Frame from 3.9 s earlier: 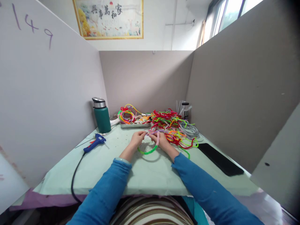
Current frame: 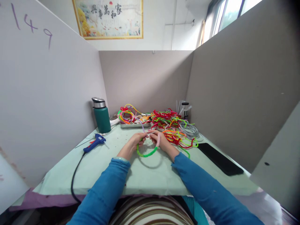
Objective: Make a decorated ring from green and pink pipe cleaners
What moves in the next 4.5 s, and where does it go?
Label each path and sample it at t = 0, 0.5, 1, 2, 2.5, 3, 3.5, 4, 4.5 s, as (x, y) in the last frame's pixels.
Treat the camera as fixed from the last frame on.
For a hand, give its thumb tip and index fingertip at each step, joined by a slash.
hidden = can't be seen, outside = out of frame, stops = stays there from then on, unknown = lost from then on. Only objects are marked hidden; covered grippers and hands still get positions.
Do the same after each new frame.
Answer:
green and pink pipe cleaner ring: (150, 155) (149, 163) (151, 162) (151, 156) (151, 159) (152, 157) (150, 152) stops
lilac pipe cleaner: (143, 128) (150, 127) (151, 130) (149, 131) (150, 127) (152, 130) stops
left hand: (148, 133)/(147, 137) (152, 137)/(149, 141) (152, 134)/(148, 139) (149, 132)/(148, 133) (151, 133)/(150, 133) (151, 132)/(150, 132) (146, 130)/(145, 131) (146, 132)/(147, 132) (148, 134)/(149, 131)
right hand: (150, 135)/(148, 134) (149, 136)/(147, 136) (149, 135)/(150, 137) (150, 133)/(150, 138) (150, 132)/(148, 136) (154, 130)/(155, 132) (151, 134)/(152, 135) (151, 133)/(151, 137) (151, 133)/(150, 137)

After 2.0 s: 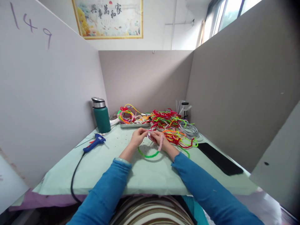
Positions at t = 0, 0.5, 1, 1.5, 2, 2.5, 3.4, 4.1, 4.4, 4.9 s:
lilac pipe cleaner: (149, 131) (150, 127) (152, 130) (151, 131) (151, 131) (151, 131) (151, 121) (148, 124) (150, 125) (151, 128)
right hand: (150, 133)/(150, 138) (150, 132)/(148, 136) (154, 130)/(155, 132) (151, 134)/(152, 135) (151, 133)/(151, 137) (151, 133)/(150, 137) (151, 134)/(150, 135) (150, 134)/(150, 136) (150, 135)/(149, 136) (149, 137)/(147, 133)

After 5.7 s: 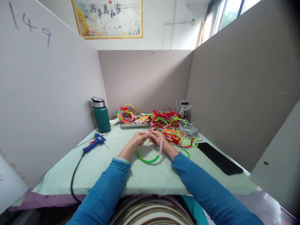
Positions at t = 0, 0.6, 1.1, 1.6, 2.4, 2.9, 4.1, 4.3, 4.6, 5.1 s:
green and pink pipe cleaner ring: (150, 162) (151, 158) (151, 155) stops
lilac pipe cleaner: (151, 131) (149, 131) (151, 131) (152, 131) (159, 126) (159, 123) (151, 123) (144, 123) stops
left hand: (151, 133)/(148, 139) (151, 132)/(148, 133) (148, 131)/(147, 132) (145, 130)/(146, 132) (147, 132)/(148, 135) (147, 134)/(150, 132) (148, 134)/(150, 134) (147, 134)/(149, 133) (147, 133)/(148, 136) (148, 134)/(150, 137)
right hand: (149, 134)/(147, 136) (149, 133)/(148, 135) (150, 135)/(147, 132) (149, 135)/(146, 139) (149, 133)/(151, 140) (150, 132)/(152, 138) (149, 134)/(149, 139) (149, 134)/(146, 136) (150, 133)/(151, 137) (151, 131)/(152, 136)

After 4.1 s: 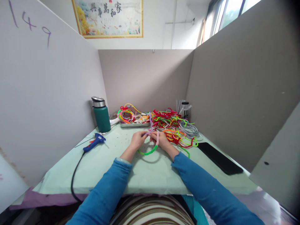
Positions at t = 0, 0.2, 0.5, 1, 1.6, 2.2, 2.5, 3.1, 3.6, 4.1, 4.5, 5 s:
green and pink pipe cleaner ring: (150, 153) (150, 153) (150, 153) (150, 153) (150, 155) (150, 157) (149, 159) (150, 167) (152, 160) (152, 156) (153, 157) (151, 154)
lilac pipe cleaner: (151, 122) (144, 123) (143, 124) (143, 123) (146, 129) (147, 132) (147, 132) (151, 132) stops
left hand: (149, 134)/(150, 133) (147, 134)/(150, 133) (147, 133)/(148, 136) (148, 134)/(150, 137) (148, 134)/(150, 137) (148, 133)/(147, 137) (148, 133)/(146, 136) (153, 136)/(149, 140) (149, 132)/(148, 134) (148, 134)/(149, 131) (149, 134)/(148, 134) (148, 132)/(145, 135)
right hand: (149, 134)/(149, 139) (149, 134)/(147, 136) (150, 133)/(151, 137) (151, 131)/(152, 135) (151, 132)/(153, 136) (151, 133)/(151, 136) (150, 135)/(149, 135) (152, 132)/(151, 135) (152, 132)/(154, 134) (151, 133)/(153, 136) (149, 134)/(152, 139) (150, 134)/(151, 139)

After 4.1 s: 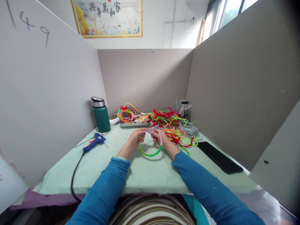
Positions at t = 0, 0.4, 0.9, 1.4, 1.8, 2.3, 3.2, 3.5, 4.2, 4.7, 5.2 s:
lilac pipe cleaner: (150, 130) (151, 131) (151, 130) (153, 130) (155, 130) (145, 132) (143, 119) (143, 121) (148, 124) (150, 131) (149, 132)
left hand: (147, 133)/(149, 130) (148, 133)/(147, 133) (148, 131)/(145, 134) (149, 132)/(148, 135) (150, 133)/(150, 135) (148, 134)/(150, 136) (149, 132)/(147, 137) stops
right hand: (151, 132)/(153, 135) (148, 134)/(152, 138) (150, 133)/(150, 138) (149, 134)/(148, 138) (149, 134)/(149, 138) (150, 133)/(148, 136) (150, 133)/(150, 135) (150, 133)/(150, 136) (149, 134)/(148, 134) (147, 136)/(145, 135) (147, 136)/(148, 138)

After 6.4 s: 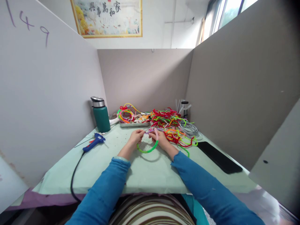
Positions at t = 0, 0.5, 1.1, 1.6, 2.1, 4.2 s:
lilac pipe cleaner: (151, 131) (153, 130) (156, 130) (152, 134) (151, 132) (147, 126)

